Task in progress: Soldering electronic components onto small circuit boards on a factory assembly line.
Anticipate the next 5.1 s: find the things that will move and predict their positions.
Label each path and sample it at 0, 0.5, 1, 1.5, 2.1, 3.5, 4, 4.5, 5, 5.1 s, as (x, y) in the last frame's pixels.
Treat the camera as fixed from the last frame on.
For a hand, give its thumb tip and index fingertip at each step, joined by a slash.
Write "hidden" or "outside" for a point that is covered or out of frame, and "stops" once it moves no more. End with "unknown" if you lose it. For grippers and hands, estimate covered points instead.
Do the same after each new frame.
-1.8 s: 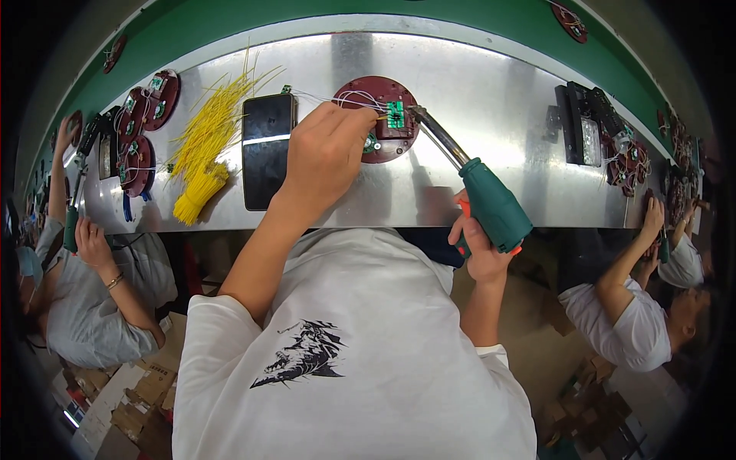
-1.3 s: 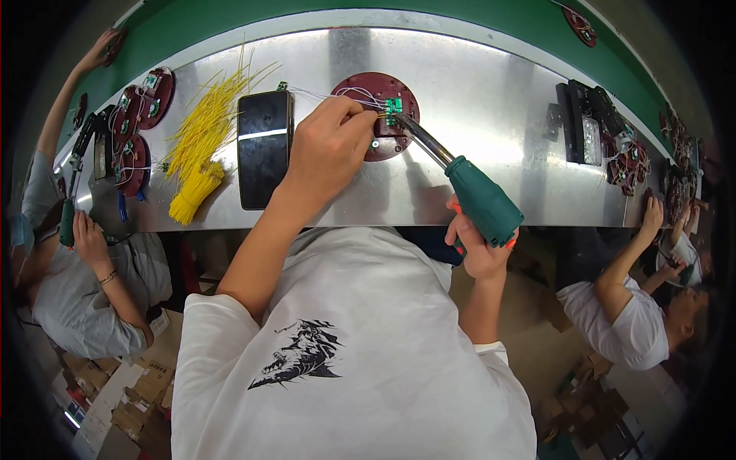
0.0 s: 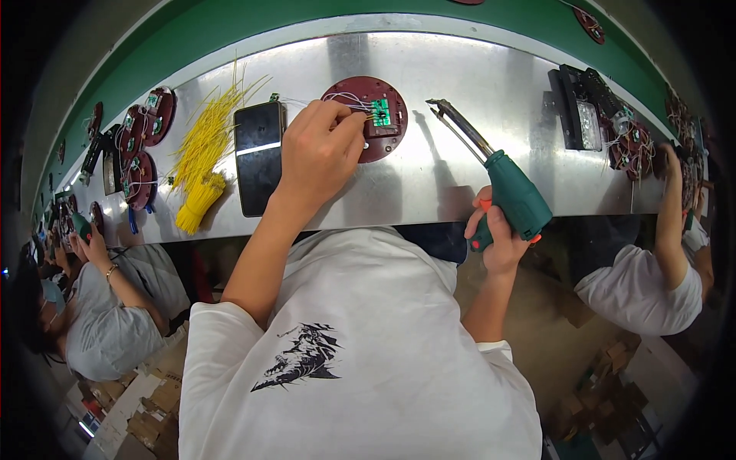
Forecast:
green soldering gun: (513, 190) (543, 198) (556, 231) (555, 221) (554, 201) (539, 171) (521, 181) (528, 176) (518, 174) (516, 174)
maroon disc with circuit board: (365, 118) (390, 79) outside stops
maroon disc with circuit board: hidden outside outside (496, 9) (421, 98) (364, 133) stops
pair of thin yellow wires: (368, 116) (409, 74) outside stops
pair of thin yellow wires: hidden hidden hidden hidden hidden (186, 79) (186, 75) (179, 110) (182, 102) (182, 102)
left hand: (356, 128)/(363, 118) (364, 95)/(376, 47) outside outside (409, 62)/(408, 66) (185, 90)/(190, 82) (192, 83)/(192, 71) (172, 93)/(180, 85) (162, 102)/(176, 91) (160, 103)/(174, 93)
right hand: (494, 207)/(489, 181) (526, 209)/(519, 190) (541, 239)/(534, 226) (541, 230)/(536, 214) (536, 212)/(526, 200) (528, 187)/(511, 170) (507, 198)/(497, 174) (520, 194)/(499, 176) unknown

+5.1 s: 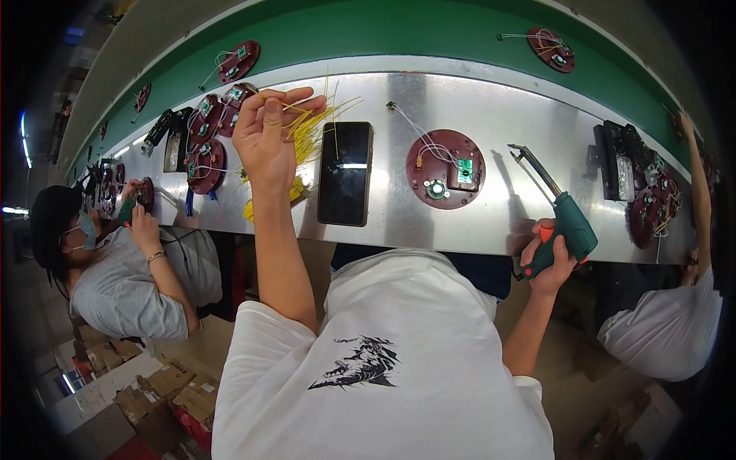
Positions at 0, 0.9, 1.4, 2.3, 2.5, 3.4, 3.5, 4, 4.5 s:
green soldering gun: (563, 218) (547, 214) (568, 220) (569, 219) (571, 221) (521, 251) (522, 251) (527, 248) (544, 250)
pair of thin yellow wires: (290, 105) (271, 125) (322, 110) (321, 128) (324, 128) (446, 166) stops
left hand: (269, 100)/(283, 94) (260, 120)/(261, 114) (314, 112)/(313, 112) (312, 133)/(313, 128) (313, 131)/(313, 126) (436, 172)/(437, 168) stops

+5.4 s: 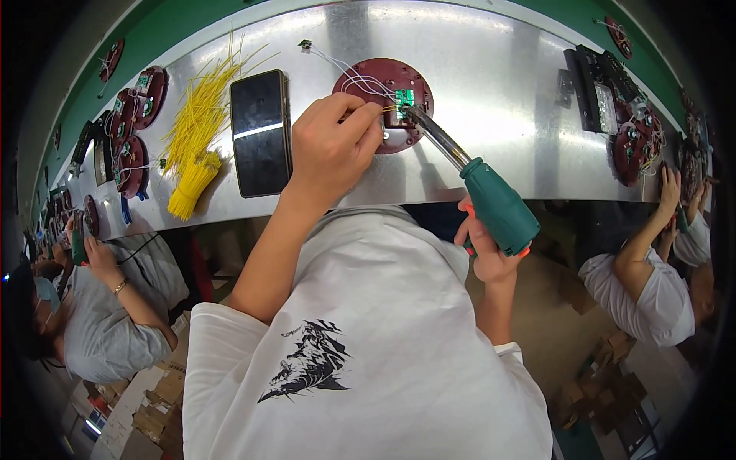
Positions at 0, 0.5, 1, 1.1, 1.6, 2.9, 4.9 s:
green soldering gun: (495, 200) (496, 198) (529, 196) (546, 187) (590, 168) (574, 169) (589, 164)
maroon disc with circuit board: (383, 105) (383, 105) (383, 105) (383, 105) (383, 105) (393, 80) outside
pair of thin yellow wires: (386, 108) (386, 108) (385, 108) (383, 110) (388, 112) (370, 77) hidden
right hand: (473, 222)/(473, 191) (475, 221)/(473, 189) (506, 214)/(500, 182) (526, 201)/(515, 173) (572, 170)/(556, 153) (557, 173)/(549, 154) (577, 174)/(556, 151)

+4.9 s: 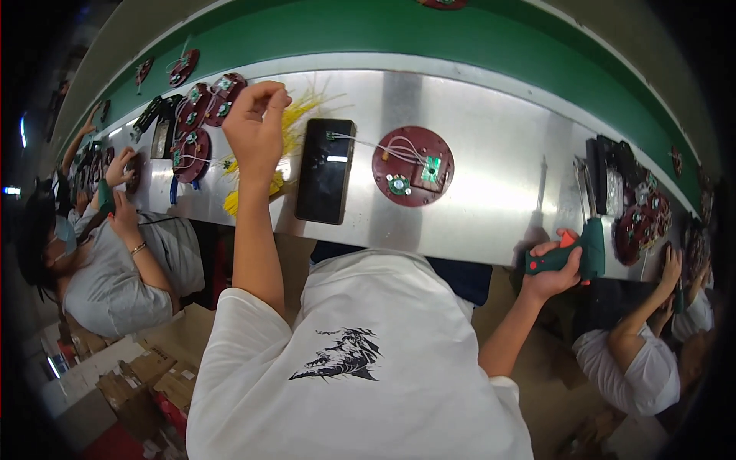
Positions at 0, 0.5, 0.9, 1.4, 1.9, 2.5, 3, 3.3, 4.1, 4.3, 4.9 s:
green soldering gun: (591, 244) (517, 260) (494, 263) (496, 256) (506, 260) (521, 258) (513, 260) (495, 265) (493, 258) (502, 260) (574, 230)
pair of thin yellow wires: (284, 94) (424, 167) (417, 169) (413, 169) (411, 169) (411, 170) (413, 171) (422, 173) (425, 173) (429, 170) (441, 160)
left hand: (285, 95)/(287, 96) (401, 167)/(404, 163) (403, 172)/(404, 166) (404, 171)/(405, 168) (404, 171)/(404, 169) (403, 172)/(404, 168) (383, 162)/(383, 149) (408, 174)/(410, 167) (412, 172)/(414, 169) unknown
right hand: (580, 252)/(565, 232) (499, 278)/(500, 242) (470, 281)/(475, 251) (474, 277)/(477, 247) (480, 278)/(484, 244) (495, 271)/(499, 244) (486, 275)/(492, 242) (472, 280)/(481, 248) (473, 277)/(475, 248) (480, 276)/(485, 245) (563, 239)/(551, 224)

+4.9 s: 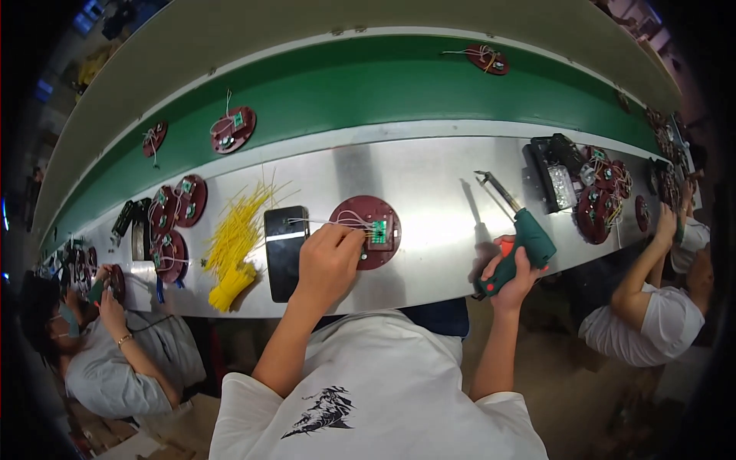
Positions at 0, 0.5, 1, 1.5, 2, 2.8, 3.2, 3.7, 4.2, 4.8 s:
green soldering gun: (531, 233) (539, 243) (543, 245) (547, 244) (545, 246) (547, 245) (469, 261) (442, 261) (452, 258) (467, 256)
maroon disc with circuit board: (365, 232) (371, 219) (417, 102) stops
maroon disc with circuit board: (233, 130) (233, 130) (253, 115) (345, 192) (341, 221) stops
pair of thin yellow wires: (367, 231) (384, 170) (405, 100) stops
pair of thin yellow wires: hidden hidden hidden hidden (228, 224) (212, 210) (342, 218) (350, 218) stops
left hand: (358, 242)/(361, 234) (373, 225)/(380, 188) (280, 106)/(275, 85) (374, 198)/(383, 173) (227, 231)/(230, 231) (211, 213)/(211, 207) (334, 223)/(333, 219) (344, 225)/(343, 224) stops
right hand: (522, 246)/(508, 236) (530, 250)/(512, 240) (537, 253)/(519, 241) (537, 252)/(517, 240) (536, 253)/(516, 238) (535, 253)/(517, 241) (458, 281)/(453, 253) (432, 287)/(424, 262) (438, 283)/(431, 256) (453, 278)/(448, 249)

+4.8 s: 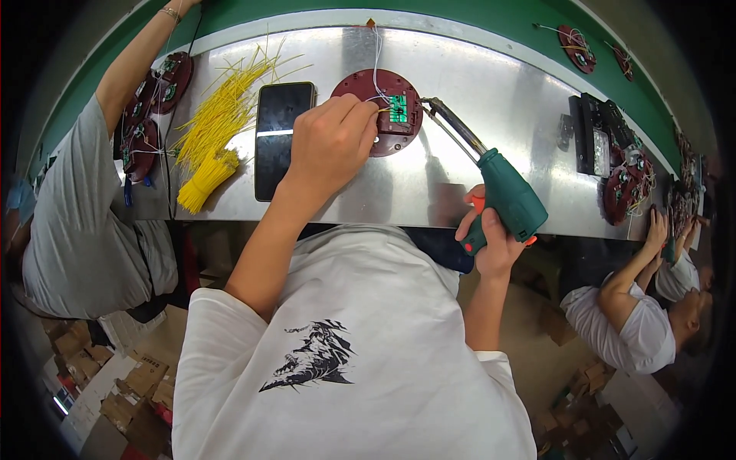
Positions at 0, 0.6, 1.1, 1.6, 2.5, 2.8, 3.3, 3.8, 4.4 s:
green soldering gun: (508, 190) (506, 191) (479, 185) (494, 188) (505, 189) (506, 191) (498, 190) (481, 184) (481, 185)
pair of thin yellow wires: (383, 110) (371, 101) (381, 108) (380, 108) (377, 108) (358, 101) stops
left hand: (374, 117)/(374, 112) (357, 113)/(359, 105) (367, 117)/(371, 111) unknown
right hand: (488, 209)/(488, 176) (486, 211)/(485, 178) (462, 209)/(461, 177) (472, 210)/(472, 177) (483, 209)/(478, 183) (485, 209)/(479, 181) (475, 211)/(476, 176) (463, 208)/(460, 177) (462, 208)/(461, 176)

